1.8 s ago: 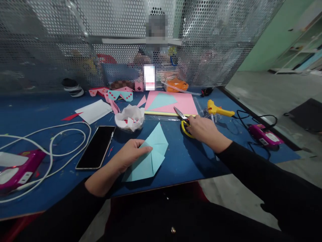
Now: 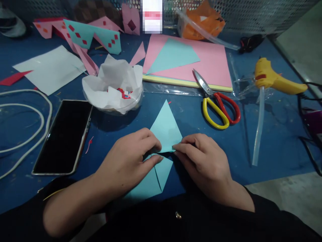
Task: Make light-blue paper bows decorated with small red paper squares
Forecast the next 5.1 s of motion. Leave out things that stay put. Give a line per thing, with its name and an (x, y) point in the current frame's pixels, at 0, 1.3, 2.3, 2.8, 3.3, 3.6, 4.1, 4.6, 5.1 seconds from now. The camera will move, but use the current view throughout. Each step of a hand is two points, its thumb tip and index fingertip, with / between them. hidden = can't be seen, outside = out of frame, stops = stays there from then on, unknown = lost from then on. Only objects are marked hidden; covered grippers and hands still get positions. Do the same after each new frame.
folded light-blue paper with slits: (161, 153) (162, 150) (165, 145) (163, 145) (160, 144) (163, 147) (161, 143) (164, 147) (163, 147)
left hand: (161, 155)/(159, 154) (157, 148)/(157, 153) (156, 156)/(168, 145) (156, 173)/(164, 154) (156, 175)/(162, 155) (156, 175)/(162, 154) (153, 175)/(162, 154) (152, 173)/(162, 153) (152, 173)/(163, 153)
right hand: (179, 148)/(174, 147) (178, 143)/(178, 148) (194, 145)/(191, 138) (168, 187)/(164, 153) (164, 194)/(162, 154) (165, 193)/(166, 152) (163, 194)/(164, 152) (168, 193)/(170, 150) (168, 190)/(180, 142)

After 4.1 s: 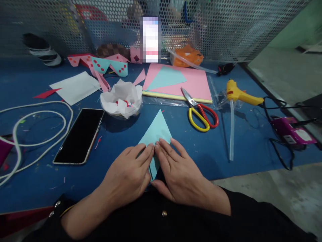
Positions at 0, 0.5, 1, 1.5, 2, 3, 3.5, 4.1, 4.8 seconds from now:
folded light-blue paper with slits: (155, 141) (157, 145) (157, 144) (156, 143) (157, 145) (155, 139) (165, 135) (164, 142) (157, 140)
left hand: (148, 166)/(156, 150) (147, 165)/(156, 150) (147, 165)/(157, 149) (146, 166)/(155, 149) (148, 165)/(156, 149) (151, 159)/(155, 150) (153, 150)/(163, 141) (153, 156)/(157, 152) (152, 154)/(153, 153)
right hand: (155, 181)/(157, 148) (160, 181)/(162, 147) (160, 179)/(170, 140) (156, 190)/(159, 145) (162, 169)/(162, 141) (175, 142)/(169, 142) (189, 151)/(180, 150) (173, 170)/(172, 161) (163, 146)/(161, 147)

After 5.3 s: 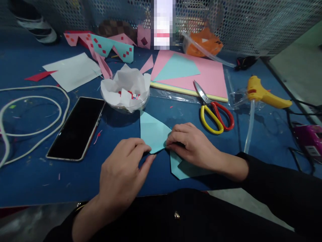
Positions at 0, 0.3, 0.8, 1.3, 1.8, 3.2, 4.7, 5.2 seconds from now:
folded light-blue paper with slits: (163, 138) (162, 138) (162, 137) (163, 137) (163, 137) (166, 139) (166, 139) (169, 140)
left hand: (150, 153)/(150, 151) (146, 153)/(146, 150) (149, 151)/(149, 151) (148, 149)/(148, 152) (151, 147)/(148, 152) (160, 166)/(167, 148) (164, 172)/(166, 150) (166, 170)/(170, 147)
right hand: (168, 144)/(167, 146) (168, 143)/(168, 146) (168, 143)/(169, 147) (169, 142)/(168, 147) (169, 143)/(169, 147) (181, 140)/(171, 135) (168, 177)/(165, 151) (185, 169)/(180, 142)

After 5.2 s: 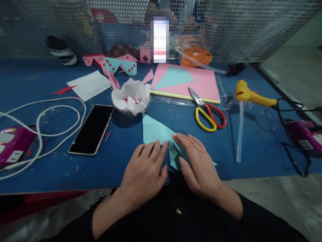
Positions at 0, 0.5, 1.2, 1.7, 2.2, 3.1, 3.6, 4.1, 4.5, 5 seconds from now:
folded light-blue paper with slits: (167, 136) (168, 139) (170, 140) (169, 140) (170, 141) (172, 142) (170, 141) (173, 143) (173, 144) (169, 149)
yellow hot glue gun: (251, 95) (251, 95) (251, 95) (251, 95) (251, 95) (251, 95) (241, 92) (277, 72) (213, 91) (202, 105)
left hand: (165, 163)/(168, 143) (164, 163)/(166, 144) (164, 162)/(171, 144) (164, 163)/(168, 145) (156, 167)/(158, 148) (157, 158)/(157, 141) (160, 161)/(169, 149) (178, 169)/(184, 152) (170, 159)/(172, 159) (166, 153)/(163, 157)
right hand: (180, 160)/(175, 137) (172, 173)/(169, 152) (171, 181)/(168, 157) (171, 180)/(169, 157) (173, 180)/(171, 157) (240, 109)/(237, 105) (238, 98)/(243, 91) (252, 83)/(240, 85) (201, 101)/(195, 103) (193, 115)/(189, 114)

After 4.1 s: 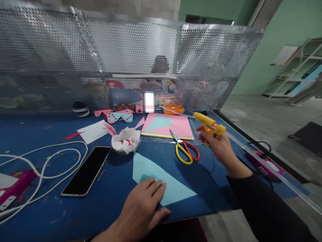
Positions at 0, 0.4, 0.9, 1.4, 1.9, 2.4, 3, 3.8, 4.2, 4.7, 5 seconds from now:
folded light-blue paper with slits: (159, 177) (159, 179) (156, 184) (154, 199) (151, 171) (157, 180) (157, 175) (153, 174) stops
yellow hot glue gun: (209, 125) (180, 135) (176, 144) (178, 143) (174, 146) (169, 155) (172, 150) (167, 162) stops
left hand: (164, 205)/(168, 185) (157, 195)/(158, 194) (153, 188)/(150, 192) (145, 190)/(148, 188) (152, 157)/(153, 157) (156, 164)/(158, 157) (156, 158)/(159, 160) (152, 157)/(154, 154) stops
right hand: (200, 131)/(197, 130) (174, 142)/(172, 143) (171, 152)/(169, 151) (172, 151)/(169, 150) (170, 154)/(166, 153) (162, 164)/(164, 161) (168, 157)/(168, 155) (165, 174)/(170, 168) (164, 174)/(171, 169) (162, 172)/(173, 171) (163, 172)/(174, 171)

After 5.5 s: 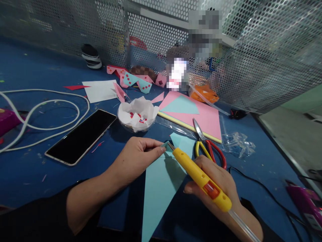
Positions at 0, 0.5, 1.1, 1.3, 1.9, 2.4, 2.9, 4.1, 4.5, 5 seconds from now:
folded light-blue paper with slits: (162, 173) (162, 174) (163, 175) (163, 175) (163, 175) (163, 174) (164, 175) (165, 167) (165, 161) (176, 162)
yellow hot glue gun: (201, 179) (201, 179) (201, 179) (201, 179) (201, 179) (202, 177) (205, 170) (283, 148) stops
left hand: (168, 149)/(171, 148) (168, 149)/(171, 148) (168, 149)/(171, 147) (169, 149)/(172, 146) (169, 149)/(173, 147) (170, 148)/(173, 145) (172, 149)/(173, 147) (171, 149)/(168, 142) (165, 141)/(166, 134) (165, 142)/(167, 155)
right hand: (182, 179)/(196, 181) (181, 180)/(196, 181) (180, 180)/(195, 179) (180, 182)/(195, 179) (179, 180)/(194, 179) (181, 177)/(196, 179) (186, 171)/(202, 176) (250, 135)/(249, 133) (184, 144)/(188, 129) (182, 148)/(191, 130)

